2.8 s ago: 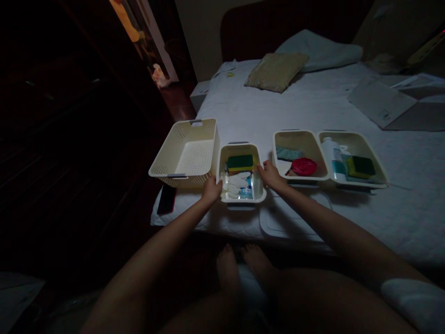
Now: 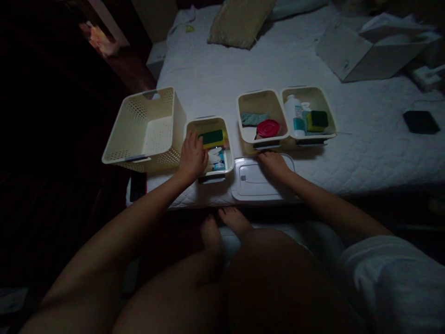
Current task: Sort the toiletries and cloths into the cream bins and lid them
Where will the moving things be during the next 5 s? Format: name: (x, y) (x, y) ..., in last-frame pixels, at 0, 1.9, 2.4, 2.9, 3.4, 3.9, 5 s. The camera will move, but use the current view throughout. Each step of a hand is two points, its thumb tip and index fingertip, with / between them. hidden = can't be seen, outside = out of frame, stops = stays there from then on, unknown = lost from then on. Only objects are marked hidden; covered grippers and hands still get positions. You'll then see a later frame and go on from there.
white lid with grey handle: (262, 179) (264, 178) (265, 177) (271, 177) (281, 174) (229, 116) (193, 113)
left hand: (207, 152)/(206, 139) (237, 182)/(233, 185) unknown
right hand: (263, 160)/(260, 160) (295, 166)/(293, 168) (298, 163)/(296, 164) (302, 164)/(300, 162) (322, 159)/(323, 155) (269, 101)/(272, 92) (226, 101)/(228, 87)

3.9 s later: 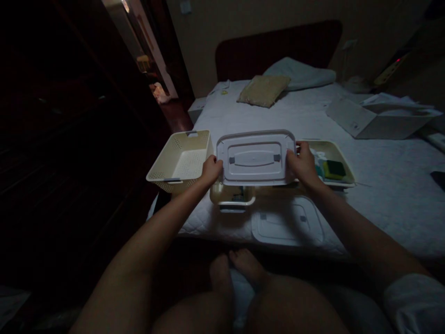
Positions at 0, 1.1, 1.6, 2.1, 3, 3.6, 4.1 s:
white lid with grey handle: (255, 158) (226, 152) (225, 149) (231, 148) (214, 155) (224, 149) (234, 157)
left hand: (219, 162)/(221, 163) (195, 161)/(197, 160) (185, 155)/(191, 156) (196, 157)/(199, 157) (203, 159)/(200, 153) (211, 169)/(213, 156) (195, 156)/(196, 157)
right hand: (289, 151)/(291, 144) (253, 147)/(256, 137) (257, 137)/(259, 135) unknown

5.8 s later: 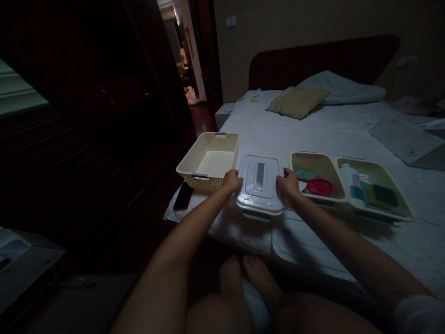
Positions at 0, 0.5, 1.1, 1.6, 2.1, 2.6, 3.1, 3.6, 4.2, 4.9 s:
left hand: (241, 180)/(241, 177) (242, 180)/(241, 178) (245, 178)/(243, 187) (243, 179)/(242, 189) (244, 183)/(242, 192) (242, 184)/(237, 192) (248, 215)/(251, 202) (246, 211)/(247, 207) (246, 215)/(247, 208) (248, 218)/(249, 210)
right hand: (278, 177)/(281, 168) (277, 178)/(280, 172) (283, 178)/(277, 184) (282, 178)/(276, 186) (280, 182)/(279, 187) (282, 183)/(278, 185) (265, 217)/(263, 203) (265, 216)/(260, 208) (261, 220)/(266, 213) (261, 219)/(266, 212)

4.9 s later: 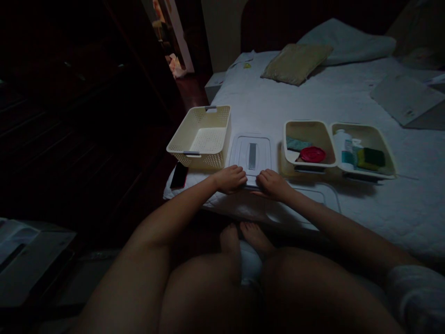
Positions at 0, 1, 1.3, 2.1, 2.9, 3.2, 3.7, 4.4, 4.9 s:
cream bin with sponge and small toiletries: (251, 184) (251, 184) (251, 181) (260, 181) (257, 179) (258, 181) (257, 182) (258, 186) (252, 189)
white lid with grey handle: (252, 159) (252, 158) (252, 158) (256, 159) (256, 168) (259, 169) (258, 168) (260, 171) (251, 172)
left hand: (241, 189)/(242, 182) (234, 163)/(232, 166) (235, 162)/(233, 168) unknown
right hand: (253, 189)/(259, 183) (269, 162)/(273, 156) (265, 151)/(271, 155) (265, 141)/(269, 145) (252, 146)/(257, 149) (259, 148)/(260, 151) (285, 169)/(289, 168) (285, 171)/(283, 173) (275, 158)/(278, 163)

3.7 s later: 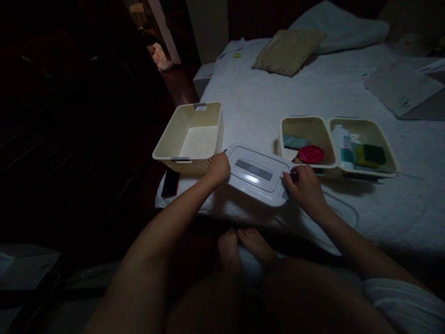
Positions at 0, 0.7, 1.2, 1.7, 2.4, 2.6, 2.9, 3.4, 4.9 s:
cream bin with sponge and small toiletries: (255, 190) (256, 192) (250, 197) (241, 199) (243, 192) (243, 192) (243, 192) (252, 189) (253, 191)
white lid with grey handle: (255, 173) (257, 175) (248, 177) (244, 165) (245, 163) (246, 161) (246, 161) (246, 160) (249, 161)
right hand: (284, 174)/(288, 171) (284, 174)/(282, 175) (273, 161)/(276, 165) (247, 137)/(249, 134) (246, 146)/(244, 140) (258, 156)/(256, 149) (268, 169)/(272, 171) (268, 162)/(271, 164) (261, 196)/(260, 186)

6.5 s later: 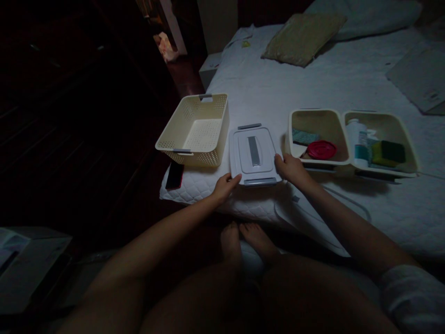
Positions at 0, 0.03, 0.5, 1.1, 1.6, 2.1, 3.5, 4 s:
cream bin with sponge and small toiletries: (257, 180) (256, 180) (254, 173) (241, 160) (242, 162) (237, 159) stops
white lid with grey handle: (254, 154) (254, 154) (252, 147) (241, 134) stops
cream bin with teal cloth and red item: (318, 140) (318, 140) (318, 140) (318, 140) (318, 140) (318, 140) (323, 130) (305, 134)
left hand: (242, 175)/(240, 178) (242, 175)/(240, 178) (236, 168)/(235, 170) (224, 152)/(222, 160) (225, 155)/(220, 163) (277, 160)/(278, 155) (302, 158)/(302, 158) (287, 163)/(285, 162)
right hand: (275, 155)/(277, 161) (274, 155)/(277, 161) (272, 150)/(276, 155) (259, 137)/(263, 141) (262, 138)/(264, 144) (305, 151)/(303, 149) (318, 168)/(318, 159) (302, 171)/(303, 163)

